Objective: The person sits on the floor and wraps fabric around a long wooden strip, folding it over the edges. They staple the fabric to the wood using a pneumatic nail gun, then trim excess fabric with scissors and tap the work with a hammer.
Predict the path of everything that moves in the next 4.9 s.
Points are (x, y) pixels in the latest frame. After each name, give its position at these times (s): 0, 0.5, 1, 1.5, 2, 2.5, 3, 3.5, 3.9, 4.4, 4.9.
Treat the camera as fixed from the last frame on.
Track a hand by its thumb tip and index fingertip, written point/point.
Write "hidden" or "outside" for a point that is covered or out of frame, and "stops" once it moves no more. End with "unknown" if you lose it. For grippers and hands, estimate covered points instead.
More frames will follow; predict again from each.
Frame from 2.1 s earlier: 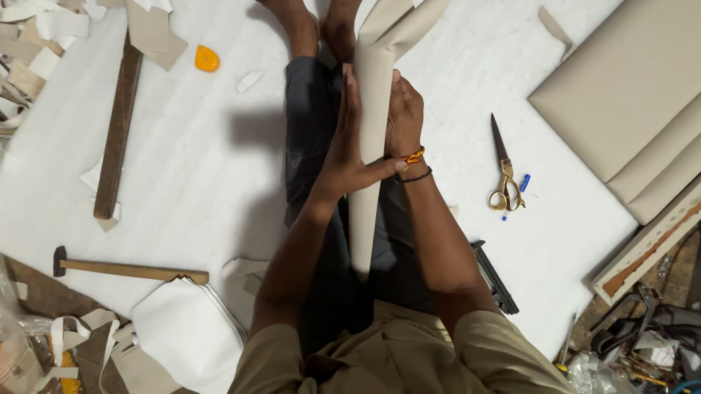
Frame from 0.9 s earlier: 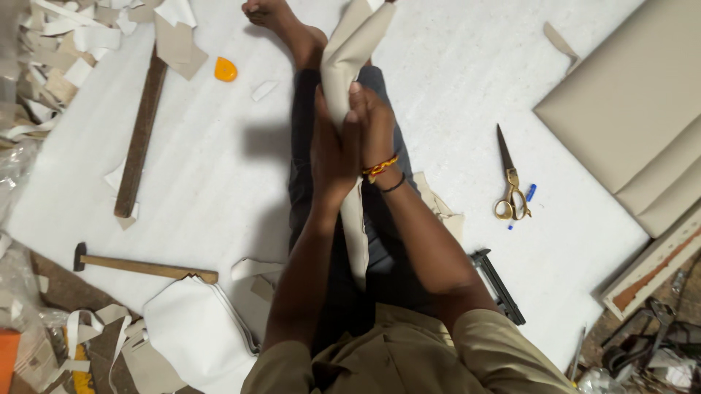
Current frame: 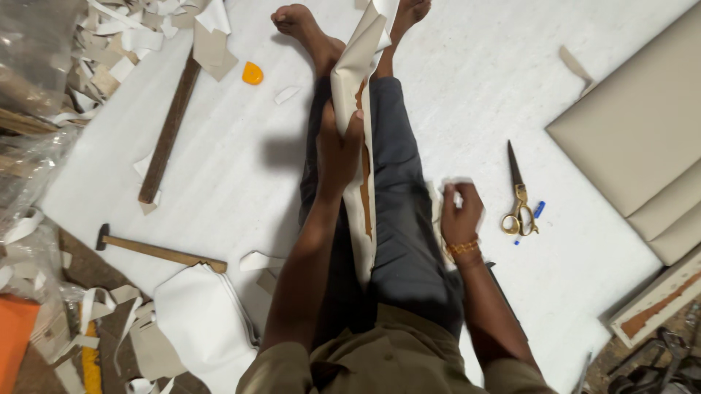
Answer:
long wooden strip wrapped in beige fabric: (356, 153) (362, 159) (382, 170) (385, 165) (383, 168) (384, 166) (382, 164) (367, 164) (400, 165) (390, 155) (398, 145)
gray and red pneumatic staple gun: (478, 293) (482, 302) (512, 196) (465, 143) (460, 134) (461, 144) (501, 121) (459, 217) (468, 214) stops
left hand: (358, 114)/(352, 103) (369, 108)/(360, 92) (395, 120)/(380, 97) (391, 127)/(382, 87) (395, 120)/(384, 95) (394, 125)/(380, 85) (411, 125)/(381, 81) (385, 197)/(344, 141) (407, 194)/(380, 139) (400, 181)/(367, 114) (400, 180)/(386, 114)
right hand: (449, 186)/(449, 189) (467, 314)/(469, 304) (506, 223)/(515, 199) (483, 161)/(472, 131) (483, 147)/(474, 119) (477, 166)/(470, 137) (503, 154)/(521, 122) (437, 223)/(447, 222) (436, 131)/(419, 146) (420, 119)/(400, 138) (430, 125)/(410, 140)

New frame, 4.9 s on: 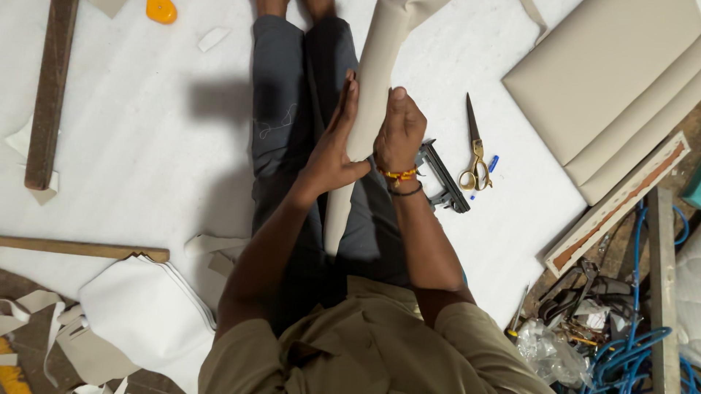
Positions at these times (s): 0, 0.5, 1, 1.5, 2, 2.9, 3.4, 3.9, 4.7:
long wooden strip wrapped in beige fabric: (367, 118) (364, 110) (375, 114) (357, 115) (358, 116) (322, 115) (330, 98) (340, 118) (350, 124)
gray and red pneumatic staple gun: (436, 178) (436, 178) (436, 178) (436, 178) (436, 178) (436, 178) (436, 178) (427, 173) (428, 119)
left hand: (371, 158)/(352, 82) (373, 141)/(359, 70) (379, 149)/(376, 80) (376, 148)/(348, 76) (398, 133)/(352, 59) (305, 66)/(303, 40) (330, 62)/(318, 46) (346, 77)/(326, 52) (360, 104)/(335, 60)
right hand: (403, 93)/(380, 110) (396, 73)/(371, 82) (408, 65)/(383, 82) (384, 56)/(358, 64) (382, 61)/(353, 73) (318, 47)/(321, 73) (384, 96)/(389, 110) (404, 195)/(416, 179) (447, 146)/(445, 119)

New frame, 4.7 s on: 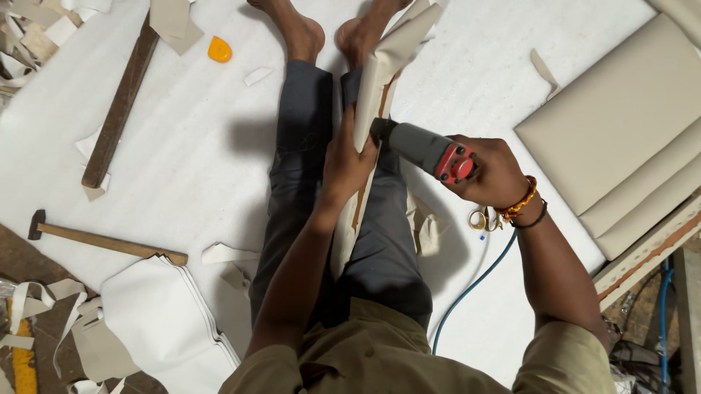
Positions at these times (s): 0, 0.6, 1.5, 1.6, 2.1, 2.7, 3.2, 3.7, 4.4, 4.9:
long wooden strip wrapped in beige fabric: (361, 153) (359, 150) (370, 155) (368, 150) (358, 142) (361, 145) (365, 140) (352, 141) (342, 139) (348, 139)
gray and red pneumatic staple gun: (429, 153) (461, 148) (443, 228) (443, 228) (443, 228) (443, 228) (443, 228) (443, 228) (443, 228) (440, 223)
left hand: (371, 136)/(353, 99) (378, 130)/(351, 102) (373, 188)/(350, 144) (375, 186)/(349, 143) (367, 179)/(343, 119) (372, 176)/(346, 114) (372, 174)/(373, 120) (372, 159)/(348, 114) (347, 114)/(337, 104) (351, 122)/(344, 106)
right hand: (443, 176)/(442, 152) (462, 177)/(479, 152) (399, 129)/(384, 137) (395, 118)/(379, 136) (381, 117)/(362, 128) (385, 116)/(367, 121) (390, 120)/(371, 125) (371, 114)/(354, 128) (352, 106)/(345, 123) (418, 231)/(434, 229)

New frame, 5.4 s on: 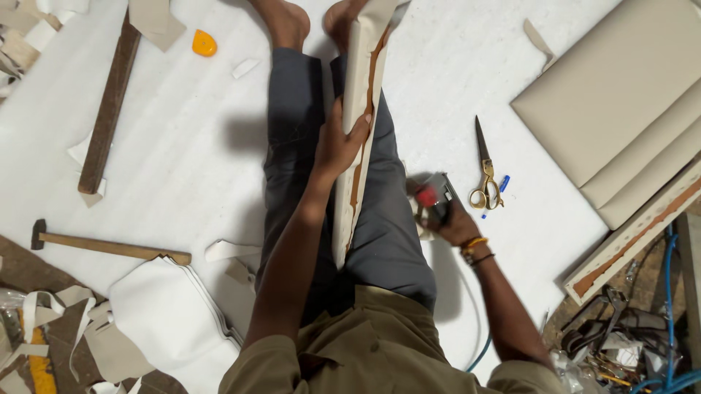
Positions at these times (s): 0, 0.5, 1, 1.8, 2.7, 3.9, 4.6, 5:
long wooden strip wrapped in beige fabric: (355, 131) (357, 132) (359, 132) (355, 138) (363, 131) (354, 124) (325, 120) (333, 127)
gray and red pneumatic staple gun: (435, 199) (430, 135) (417, 129) (439, 208) stops
left hand: (367, 116)/(351, 94) (372, 119)/(353, 90) (373, 118)/(355, 87) (366, 174)/(336, 125) (365, 177)/(349, 116) (363, 160)/(344, 102) (339, 163)/(321, 120) (344, 162)/(334, 117)
right hand: (423, 223)/(446, 208) (442, 160)/(446, 140) (433, 147)/(430, 125) (409, 184)/(411, 184) (390, 118)/(370, 134) (370, 109)/(351, 122) (329, 102)/(331, 121) (353, 101)/(346, 123)

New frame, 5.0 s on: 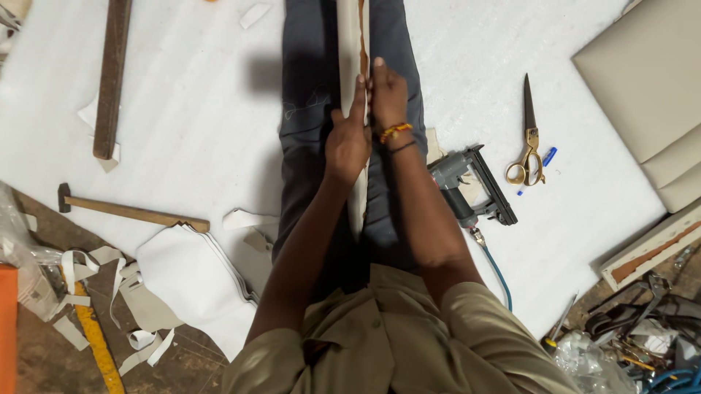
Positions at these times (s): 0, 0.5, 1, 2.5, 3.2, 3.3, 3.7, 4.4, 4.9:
long wooden strip wrapped in beige fabric: (354, 90) (355, 89) (366, 94) (361, 97) (374, 99) (372, 99) (377, 99) (352, 97) (338, 97)
gray and red pneumatic staple gun: (469, 186) (468, 185) (506, 165) (468, 179) stops
left hand: (366, 132)/(356, 79) (370, 125)/(362, 77) (384, 127)/(372, 69) (377, 154)/(343, 107) (383, 167)/(350, 113) (382, 162)/(347, 103) (378, 164)/(358, 102) (364, 118)/(339, 92) (344, 116)/(334, 105)
right hand: (379, 58)/(369, 84) (439, 200)/(460, 190) (491, 185)/(505, 173) (448, 186)/(459, 182) (399, 85)/(375, 103) (395, 84)/(373, 102) (404, 89)/(378, 102) (369, 84)/(358, 108) (361, 96)/(360, 111)

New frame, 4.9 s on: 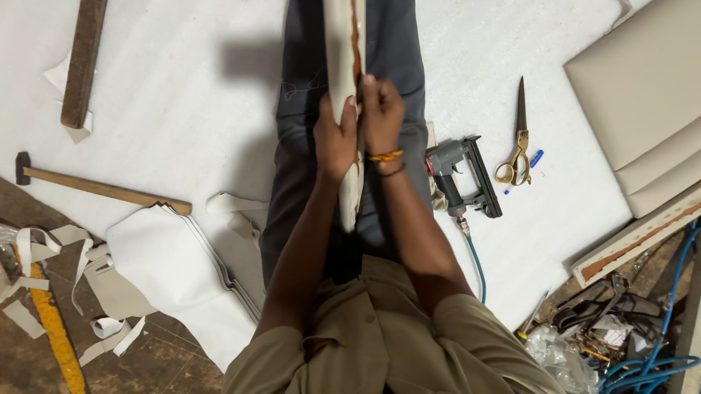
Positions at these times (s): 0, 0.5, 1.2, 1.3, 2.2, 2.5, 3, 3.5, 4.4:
long wooden strip wrapped in beige fabric: (346, 81) (387, 90) (389, 97) (388, 91) (387, 90) (387, 90) (376, 94) (368, 102) (388, 83)
gray and red pneumatic staple gun: (461, 175) (467, 174) (468, 131) (449, 123) (434, 133) (432, 136) (482, 126) (461, 172) (453, 175)
left hand: (352, 101)/(340, 89) (389, 98)/(385, 83) (395, 107)/(382, 82) (391, 107)/(381, 80) (387, 119)/(375, 80) (381, 127)/(372, 80) (387, 153)/(354, 101) (375, 164)/(347, 121) (379, 168)/(355, 137)
right hand: (370, 82)/(367, 97) (438, 188)/(453, 180) (473, 162)/(477, 150) (462, 154)/(466, 140) (449, 161)/(449, 148) (448, 164)/(448, 150) (479, 162)/(498, 139) (437, 184)/(447, 175) (421, 55)/(384, 44)

